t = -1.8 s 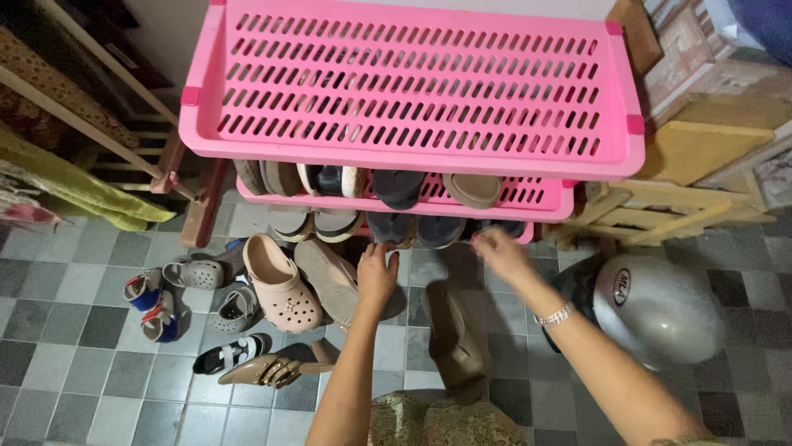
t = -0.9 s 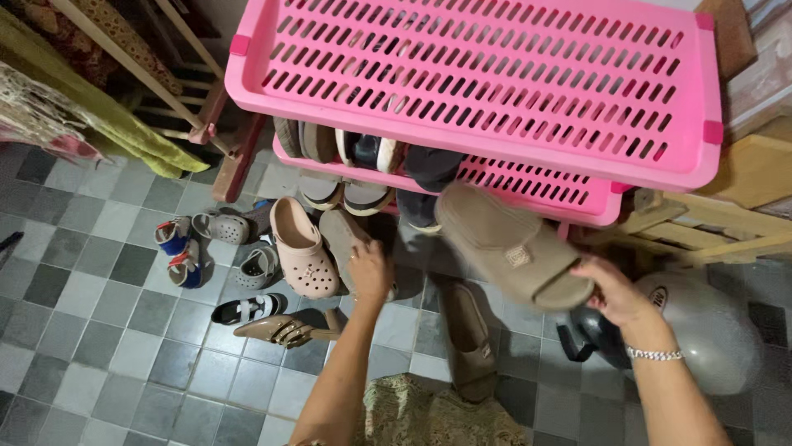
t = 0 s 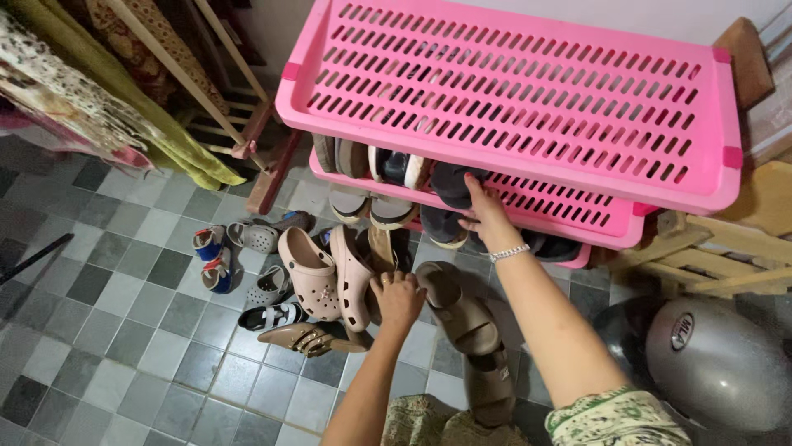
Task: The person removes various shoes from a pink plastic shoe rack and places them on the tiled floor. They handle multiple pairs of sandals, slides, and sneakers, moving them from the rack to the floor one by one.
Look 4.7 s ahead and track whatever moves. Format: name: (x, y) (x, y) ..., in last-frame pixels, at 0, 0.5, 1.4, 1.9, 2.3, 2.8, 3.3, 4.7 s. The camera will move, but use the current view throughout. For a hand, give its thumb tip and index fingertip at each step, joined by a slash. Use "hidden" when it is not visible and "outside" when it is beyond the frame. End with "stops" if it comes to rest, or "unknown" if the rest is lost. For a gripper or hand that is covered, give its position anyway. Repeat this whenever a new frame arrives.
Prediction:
tan slide sandal: (458, 307) (458, 307) (458, 307) (455, 308) (444, 307) (432, 296) (438, 303) (438, 303)
black flip-flop: (455, 186) (464, 200) (527, 340) (517, 310) stops
black flip-flop: (455, 178) (460, 190) (589, 286) (597, 334) (544, 308) stops
black sneaker with white sole: (407, 170) (407, 170) (407, 170) (407, 170) (407, 170) (409, 161) (445, 180) (484, 184)
black sneaker with white sole: (382, 165) (382, 165) (382, 165) (382, 165) (382, 165) (382, 165) (382, 165) (412, 186)
left hand: (424, 291)/(411, 280) (420, 257)/(419, 262) (501, 347)/(503, 353) (468, 310)/(460, 281) (452, 320)/(453, 294) (417, 304)/(409, 291) (414, 271)/(406, 258) (405, 221)/(395, 214)
right hand: (469, 178)/(471, 187) (487, 212)/(484, 212) (638, 294)/(635, 283) (580, 290)/(582, 287) (447, 244)/(448, 237) (405, 184)/(401, 148) (446, 202)/(457, 182) (501, 214)/(503, 198)

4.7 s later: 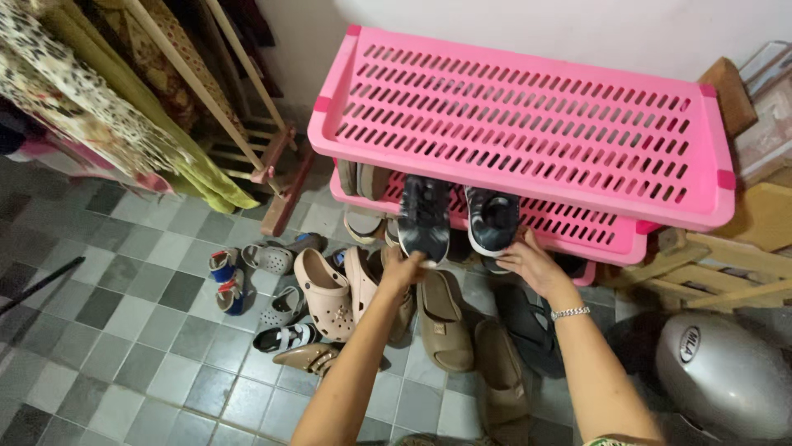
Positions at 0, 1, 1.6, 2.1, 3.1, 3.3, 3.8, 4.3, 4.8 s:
black sneaker with white sole: (493, 217) (592, 325) (585, 335) stops
black sneaker with white sole: (424, 219) (523, 281) (607, 384) outside stops
gray sneaker: (372, 181) (372, 181) (372, 181) (372, 181) (373, 168) (371, 169) (403, 213) (419, 232) (551, 284)
gray sneaker: (349, 176) (349, 176) (349, 176) (349, 176) (351, 163) (347, 164) (376, 230) (395, 260) (455, 291)
left hand: (420, 253)/(409, 246) (486, 305)/(475, 295) (548, 385)/(538, 372) (462, 275)/(465, 271) (383, 177)/(335, 156) (376, 177)/(328, 162) (405, 256)/(369, 252) (403, 269)/(429, 265) (441, 317)/(429, 298)
right hand: (512, 244)/(513, 229) (660, 354)/(639, 340) (629, 285)/(626, 270) (509, 279)/(499, 269) (462, 268)/(456, 262) (474, 266)/(465, 260) (462, 261)/(453, 254) (454, 274)/(448, 272) (650, 299)/(635, 276)

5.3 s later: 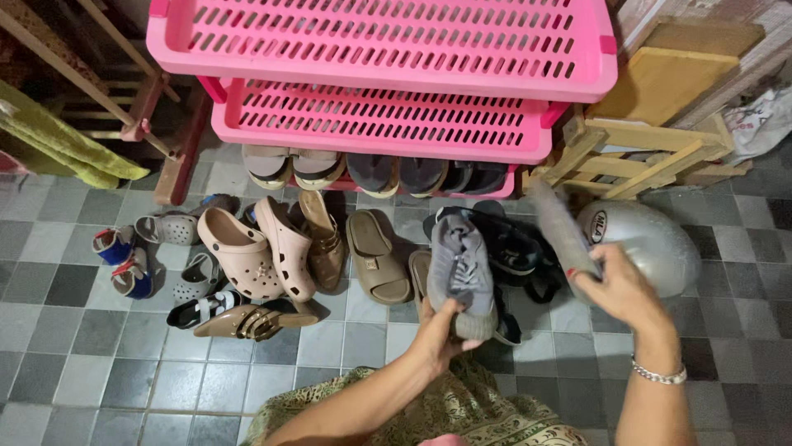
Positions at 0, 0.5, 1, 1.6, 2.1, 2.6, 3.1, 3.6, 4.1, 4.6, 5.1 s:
tan slide sandal: (377, 256) (377, 256) (377, 256) (369, 260) (367, 271) (364, 274) (364, 274) (361, 273) (347, 271) (289, 274) (277, 274)
tan slide sandal: (422, 282) (422, 282) (422, 282) (422, 282) (422, 282) (422, 282) (430, 300) (394, 301) (379, 290) (323, 273) (307, 264)
pale pink clog: (286, 249) (286, 249) (286, 249) (286, 249) (286, 249) (286, 249) (286, 249) (286, 249) (286, 249) (224, 234) (215, 225)
pale pink clog: (240, 254) (240, 254) (240, 254) (240, 254) (240, 254) (240, 254) (240, 254) (240, 254) (240, 254) (198, 263) (187, 260)
glossy brown buckle sandal: (323, 239) (323, 239) (323, 239) (323, 239) (323, 239) (323, 239) (323, 239) (323, 239) (323, 239) (273, 220) (263, 215)
gray sneaker: (566, 238) (517, 241) stops
gray sneaker: (462, 275) (470, 273) (470, 248) stops
dark gray thong sandal: (422, 176) (422, 176) (422, 176) (422, 176) (421, 176) (415, 191) (431, 199) (417, 217) (412, 248) (389, 259) (386, 281)
left hand: (461, 301)/(449, 291) (481, 300)/(460, 290) (418, 268)/(406, 258) (390, 279)/(383, 256) (381, 285)/(372, 272) (372, 225)/(364, 219) (445, 336)/(439, 305) (398, 292)/(402, 282) (374, 282)/(372, 277) (316, 264)/(315, 269) (364, 218)/(354, 207)
right hand: (580, 274)/(596, 258) (498, 253)/(503, 237) (421, 212)/(427, 206) (425, 258)/(427, 241) (418, 188)/(417, 196) (427, 223)/(424, 227) (458, 234)/(452, 237) (437, 265)/(427, 272) (448, 298)/(447, 307) (428, 301)/(435, 303) (418, 285)/(434, 305)

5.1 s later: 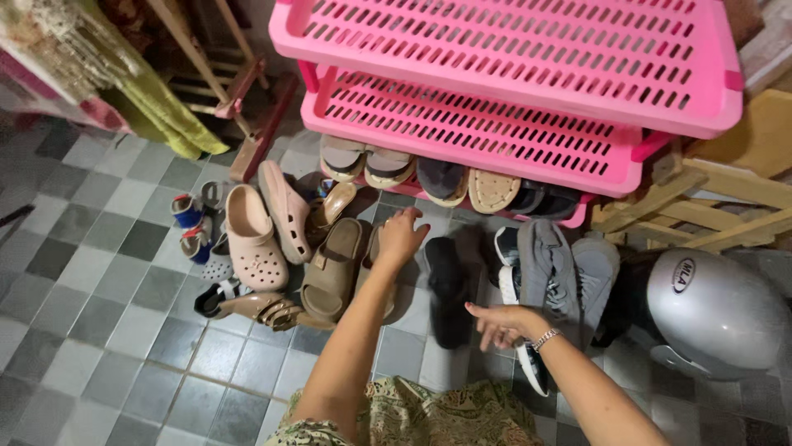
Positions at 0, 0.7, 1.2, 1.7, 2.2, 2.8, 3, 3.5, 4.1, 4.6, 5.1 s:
dark gray thong sandal: (442, 178) (443, 178) (441, 209) (489, 243) (443, 282) stops
white slide with beige strap: (389, 167) (389, 167) (389, 167) (389, 167) (389, 167) (389, 167) (390, 161) (402, 181) (451, 211) (498, 246) (482, 286)
white slide with beige strap: (343, 157) (343, 157) (343, 157) (343, 157) (343, 157) (343, 157) (343, 157) (343, 157) (343, 157) (342, 153) (379, 197)
left hand: (427, 229)/(417, 216) (438, 184)/(432, 188) (435, 249)/(425, 254) (450, 294)/(445, 288) (402, 247)/(392, 240) (384, 173)/(382, 179) (385, 167)/(385, 172) (410, 210)/(404, 218) (344, 174)/(346, 181) (338, 172)/(343, 176) (371, 236)/(376, 237)
right hand: (469, 307)/(482, 331) (476, 260)/(472, 265) (479, 229)/(467, 237) (502, 230)/(498, 231) (460, 265)/(468, 263) (471, 245)/(461, 246) (460, 244)/(450, 244) (452, 225)/(445, 225) (465, 229)/(462, 223) (513, 246)/(515, 238) (485, 239)/(494, 246)

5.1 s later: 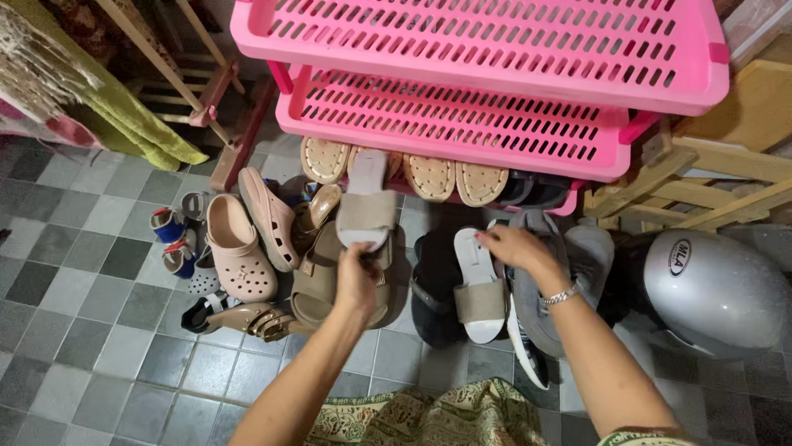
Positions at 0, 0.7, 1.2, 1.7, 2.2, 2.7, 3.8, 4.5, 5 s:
gray sneaker: (542, 285) (542, 285) (542, 285) (542, 285) (542, 285) (549, 283) (528, 323) stops
dark gray thong sandal: (434, 304) (434, 304) (435, 310) (435, 333) (404, 355) hidden hidden hidden hidden
dark gray thong sandal: (437, 285) (437, 285) (432, 289) (431, 320) (417, 247) stops
white slide with beige strap: (479, 285) (490, 298) (485, 288) (460, 288) (454, 312) stops
white slide with beige strap: (366, 202) (481, 271) (456, 284) (432, 284) (419, 305) stops
black slide sandal: (549, 192) (549, 192) (549, 192) (549, 192) (549, 192) (549, 192) (542, 189) (570, 221) (496, 243)
left hand: (362, 241)/(367, 241) (427, 297)/(426, 289) (425, 275)/(405, 257) (457, 307)/(450, 265) (448, 321)/(442, 290) (450, 312)/(444, 289) stops
right hand: (480, 236)/(490, 242) (488, 263)/(495, 244) (488, 253)/(495, 236) (460, 269)/(460, 241) (519, 211)/(519, 204) (507, 243)/(517, 204) (510, 195)/(517, 197) (630, 210)/(631, 211) (539, 225)/(541, 223)

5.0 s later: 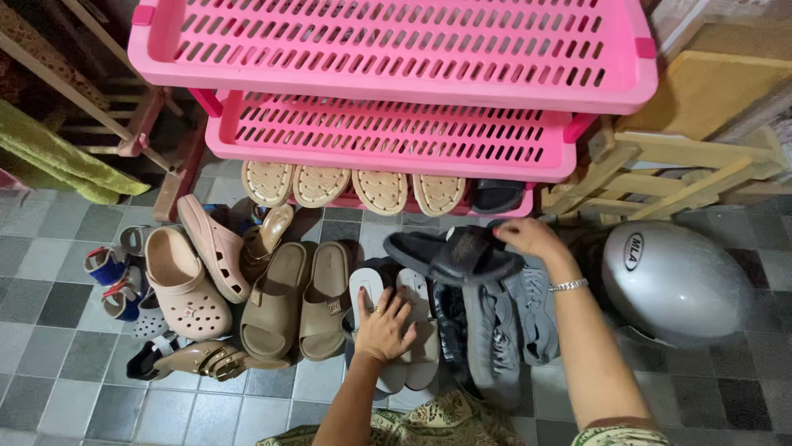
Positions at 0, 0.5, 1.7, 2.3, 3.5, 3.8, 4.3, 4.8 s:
black slide sandal: (497, 196) (477, 187) (577, 306) (568, 338) (519, 330) stops
cream shoe with dotted sole: (438, 195) (438, 195) (438, 195) (426, 191) (497, 228) (486, 224) (449, 221) (453, 223)
cream shoe with dotted sole: (380, 192) (380, 192) (380, 192) (380, 192) (385, 188) (384, 196) (387, 218) (393, 222)
cream shoe with dotted sole: (319, 186) (319, 186) (319, 186) (319, 186) (319, 186) (319, 186) (340, 195) (344, 191)
left hand: (413, 327)/(405, 304) (410, 328)/(404, 305) (437, 251)/(433, 238) (427, 210)/(427, 194) (388, 203)/(386, 203) (387, 218)/(387, 216) (386, 255)/(384, 249) (369, 235)/(354, 233)
right hand: (498, 234)/(500, 231) (501, 190)/(497, 183) (616, 245)/(597, 253) (564, 282)/(554, 277) (534, 257)/(528, 253) (521, 250)/(516, 246) (460, 247)/(461, 242) (467, 255)/(466, 251)

